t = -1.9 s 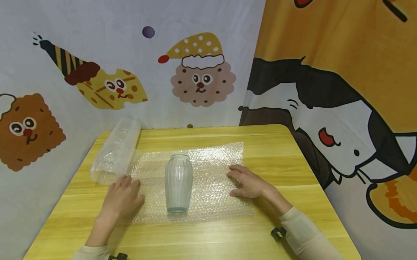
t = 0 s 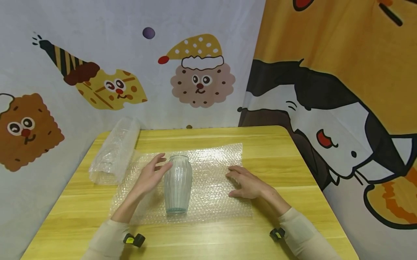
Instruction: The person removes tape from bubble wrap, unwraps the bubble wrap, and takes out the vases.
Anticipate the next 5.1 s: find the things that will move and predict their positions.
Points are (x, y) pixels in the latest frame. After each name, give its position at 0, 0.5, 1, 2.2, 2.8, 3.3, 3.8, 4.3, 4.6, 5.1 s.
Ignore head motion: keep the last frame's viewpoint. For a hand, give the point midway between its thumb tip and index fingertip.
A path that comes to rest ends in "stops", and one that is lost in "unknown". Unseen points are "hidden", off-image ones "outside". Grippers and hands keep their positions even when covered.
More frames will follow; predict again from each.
clear ribbed glass vase: (178, 184) (178, 184) (178, 184) (178, 184) (187, 166) (197, 148) (210, 129) (215, 122) stops
left hand: (168, 158) (174, 161) (180, 166) (179, 164) (185, 146) (195, 129) (209, 116) (214, 111) (216, 111) (217, 113)

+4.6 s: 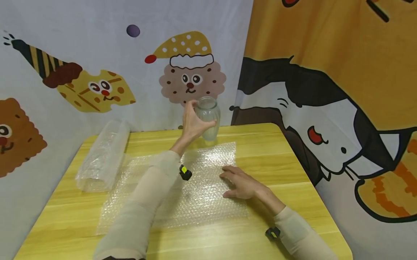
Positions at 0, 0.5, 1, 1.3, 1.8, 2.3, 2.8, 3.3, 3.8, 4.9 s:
flat bubble wrap sheet: (177, 186) (177, 186) (177, 186) (177, 186) (177, 186) (177, 186) (177, 186) (177, 186) (179, 186) (212, 183)
left hand: (207, 111) (209, 113) (209, 114) (208, 114) (207, 115) (189, 128) (169, 158) (155, 187) (155, 192) (183, 193)

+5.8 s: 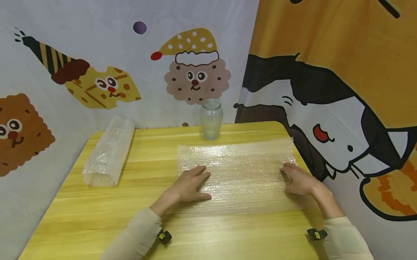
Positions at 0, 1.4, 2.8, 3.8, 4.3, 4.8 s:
left hand: (212, 185) (216, 187) (131, 148) (95, 146) (97, 149) (100, 151)
right hand: (285, 179) (278, 176) (204, 164) (156, 157) (141, 153) (141, 154)

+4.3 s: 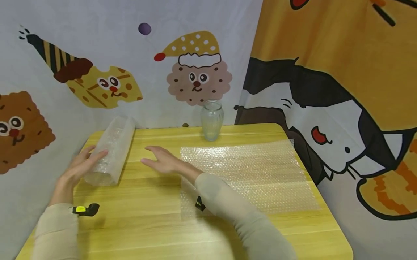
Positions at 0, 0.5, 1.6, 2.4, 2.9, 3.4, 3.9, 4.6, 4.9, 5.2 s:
bubble-wrapped vase bundle: (110, 152) (112, 153) (135, 160) (157, 155) (181, 159) (200, 171) (204, 174) stops
left hand: (98, 148) (101, 150) (128, 160) (150, 157) (174, 164) (194, 174) (196, 177) (196, 176) (197, 174) (204, 180)
right hand: (143, 153) (143, 153) (146, 159) (167, 154) (192, 160) (212, 173) (215, 176) (216, 175) stops

